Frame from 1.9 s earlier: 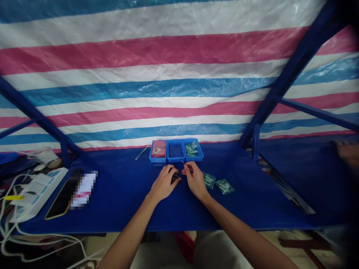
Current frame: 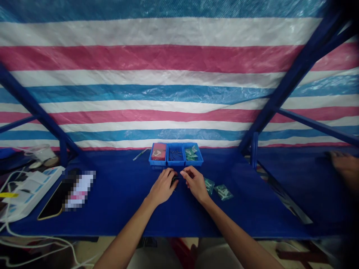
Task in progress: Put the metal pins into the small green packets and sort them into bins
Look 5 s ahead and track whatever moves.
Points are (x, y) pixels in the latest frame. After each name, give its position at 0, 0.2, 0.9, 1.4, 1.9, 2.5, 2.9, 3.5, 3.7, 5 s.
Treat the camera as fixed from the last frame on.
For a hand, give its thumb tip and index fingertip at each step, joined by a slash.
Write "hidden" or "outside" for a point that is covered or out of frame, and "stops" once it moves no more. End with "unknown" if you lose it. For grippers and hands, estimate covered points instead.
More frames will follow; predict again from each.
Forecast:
right hand: (182, 171)/(183, 174) (186, 169)/(182, 172) (184, 170)/(186, 170) (184, 165)/(186, 174) (180, 175)/(178, 174) (180, 171)/(181, 172) (183, 165)/(183, 165) (185, 162)/(182, 162) (184, 164)/(181, 162) (180, 169)/(181, 168)

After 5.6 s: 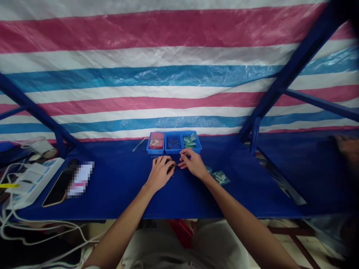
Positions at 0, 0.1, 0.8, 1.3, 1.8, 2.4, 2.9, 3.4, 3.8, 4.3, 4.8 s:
left hand: (173, 167)/(176, 164) (173, 167)/(176, 164) (173, 167)/(175, 165) (172, 167)/(174, 166) (174, 162)/(174, 162) (174, 159)/(175, 159) (175, 159)/(177, 156) (173, 159)/(177, 153) (172, 156)/(175, 150) (171, 155)/(172, 151) (173, 157)/(175, 154)

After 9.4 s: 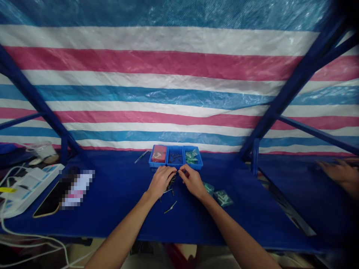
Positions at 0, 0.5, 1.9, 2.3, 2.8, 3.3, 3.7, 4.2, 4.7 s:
left hand: (175, 173)/(177, 171) (171, 168)/(172, 164) (172, 169)/(173, 167) (172, 169)/(174, 166) (173, 168)/(174, 166) (174, 168)/(175, 164) (176, 173)/(176, 172) (185, 200)/(184, 180) (179, 201)/(180, 178)
right hand: (179, 171)/(180, 173) (178, 173)/(180, 170) (182, 167)/(183, 173) (181, 164)/(183, 173) (174, 174)/(173, 173) (176, 173)/(175, 173) (183, 167)/(181, 166) (183, 167)/(186, 168) (186, 165)/(188, 167)

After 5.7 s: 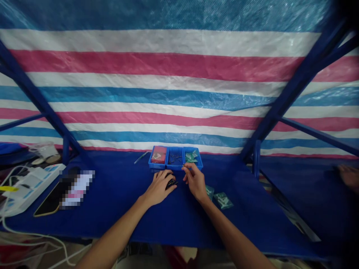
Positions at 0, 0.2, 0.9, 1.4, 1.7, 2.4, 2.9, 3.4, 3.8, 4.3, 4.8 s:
small green packet: (210, 192) (210, 192) (210, 192) (210, 192) (200, 188) (178, 178) (173, 169) stops
left hand: (176, 186)/(176, 181) (175, 185)/(175, 180) (176, 186)/(176, 178) (176, 186)/(176, 177) (176, 185)/(176, 177) (174, 179)/(175, 167) (168, 170)/(171, 173) (170, 171)/(171, 174) (171, 175)/(175, 170) (169, 173)/(174, 168) (169, 172)/(170, 167)
right hand: (184, 167)/(183, 167) (184, 167)/(182, 167) (181, 168)/(180, 173) (182, 166)/(180, 165) (193, 185)/(197, 181) (180, 173)/(182, 170) (183, 171)/(182, 168) (181, 174)/(178, 171) (183, 171)/(181, 171) stops

